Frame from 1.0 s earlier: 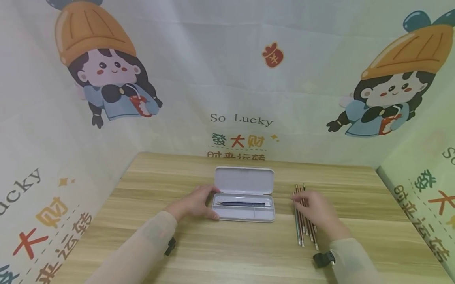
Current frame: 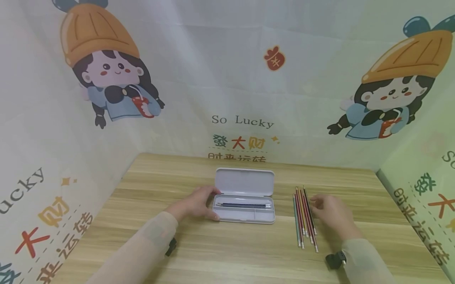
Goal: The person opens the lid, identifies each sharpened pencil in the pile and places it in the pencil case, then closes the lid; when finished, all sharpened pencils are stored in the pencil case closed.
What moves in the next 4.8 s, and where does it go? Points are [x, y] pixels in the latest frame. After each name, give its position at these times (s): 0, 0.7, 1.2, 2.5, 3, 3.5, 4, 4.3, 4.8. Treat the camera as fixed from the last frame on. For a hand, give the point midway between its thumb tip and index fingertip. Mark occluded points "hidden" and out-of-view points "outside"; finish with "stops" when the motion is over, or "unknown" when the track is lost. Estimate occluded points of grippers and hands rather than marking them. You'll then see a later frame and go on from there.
black pencil: [310, 212] [316, 211] [317, 210] [290, 206] [278, 205] [266, 203] [254, 203] [248, 203] [244, 204]
right hand: [299, 200] [300, 201] [302, 202] [280, 201] [266, 200] [255, 198] [244, 198] [239, 197] [236, 199]

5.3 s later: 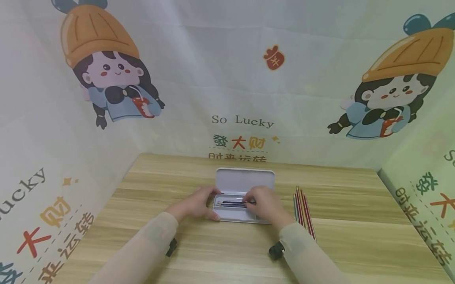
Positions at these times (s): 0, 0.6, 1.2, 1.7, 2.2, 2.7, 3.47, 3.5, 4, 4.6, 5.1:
red pencil: hidden hidden [301, 212] [301, 212] [301, 212] [300, 211] [300, 209] [300, 209] [301, 205] [297, 204] [284, 207]
right hand: [238, 199] [261, 199] [278, 200] [287, 201] [287, 200] [285, 200] [285, 198] [285, 198] [286, 197] [283, 199] [271, 201]

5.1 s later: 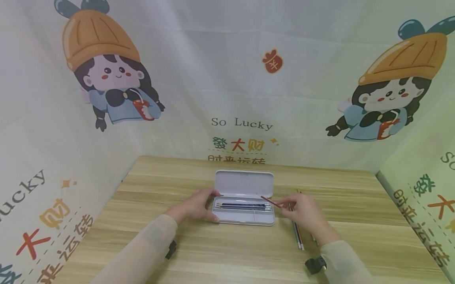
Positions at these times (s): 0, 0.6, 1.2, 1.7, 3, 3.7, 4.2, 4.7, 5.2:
red pencil: [283, 208] [268, 207] [256, 204] [245, 205] stops
right hand: [270, 203] [257, 203] [244, 201] [237, 200] [261, 198] [279, 205] stops

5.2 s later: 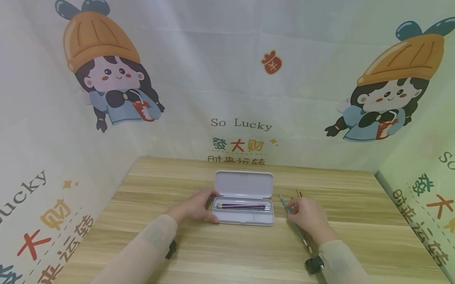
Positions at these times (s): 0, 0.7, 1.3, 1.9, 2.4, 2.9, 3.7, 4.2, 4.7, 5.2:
green pencil: [294, 222] [294, 214] [276, 209] [260, 205] [245, 207] [244, 207] [243, 207] [243, 207] [243, 207] hidden
right hand: [279, 206] [281, 201] [265, 201] [247, 201] [234, 201] [233, 201] [258, 174] [260, 178] [262, 192] [259, 203]

